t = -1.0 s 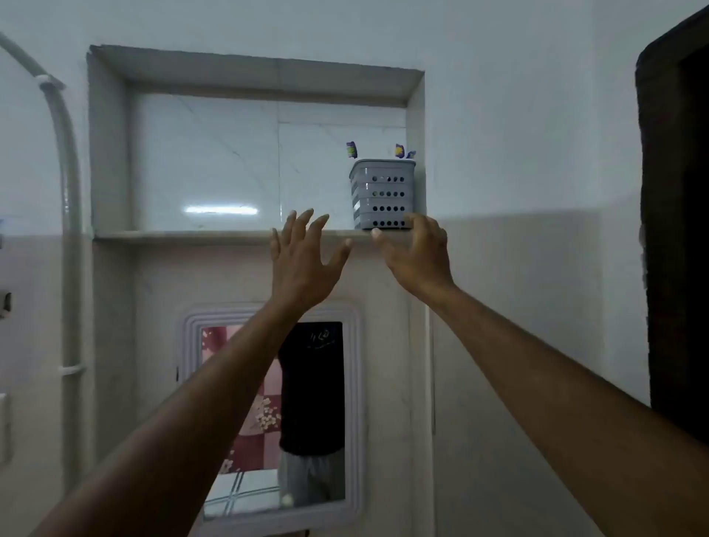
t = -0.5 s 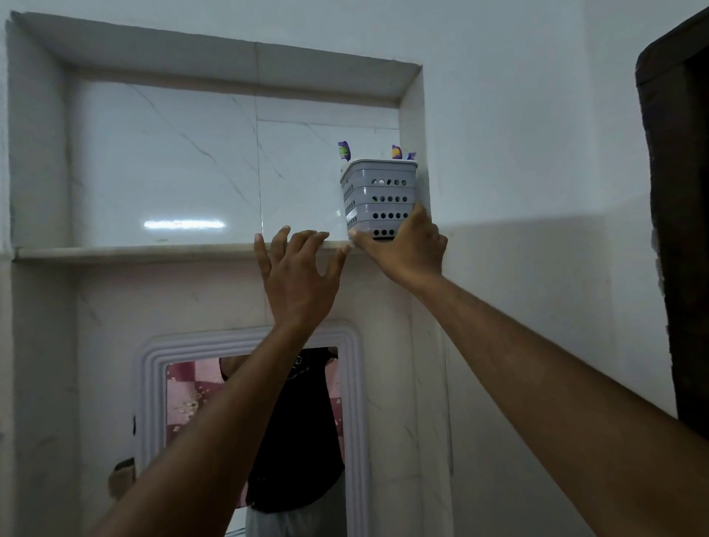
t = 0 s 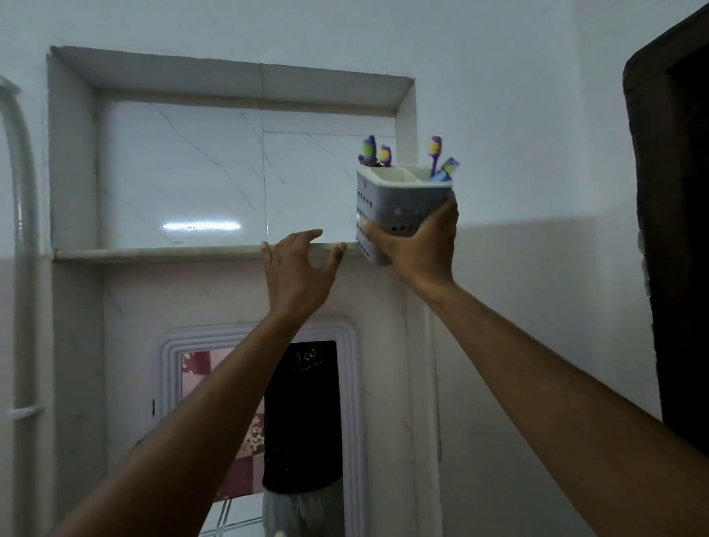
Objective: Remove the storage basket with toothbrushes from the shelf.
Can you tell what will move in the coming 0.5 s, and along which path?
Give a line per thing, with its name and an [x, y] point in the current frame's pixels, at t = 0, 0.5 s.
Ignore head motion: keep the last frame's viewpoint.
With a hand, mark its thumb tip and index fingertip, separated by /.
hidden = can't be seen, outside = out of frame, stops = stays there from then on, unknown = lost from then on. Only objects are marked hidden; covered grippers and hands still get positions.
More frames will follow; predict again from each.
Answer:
gray perforated toothbrush basket: [403, 210] [429, 404]
left hand: [341, 242]/[319, 233] [348, 389]/[328, 375]
right hand: [360, 222]/[441, 189] [392, 398]/[454, 351]

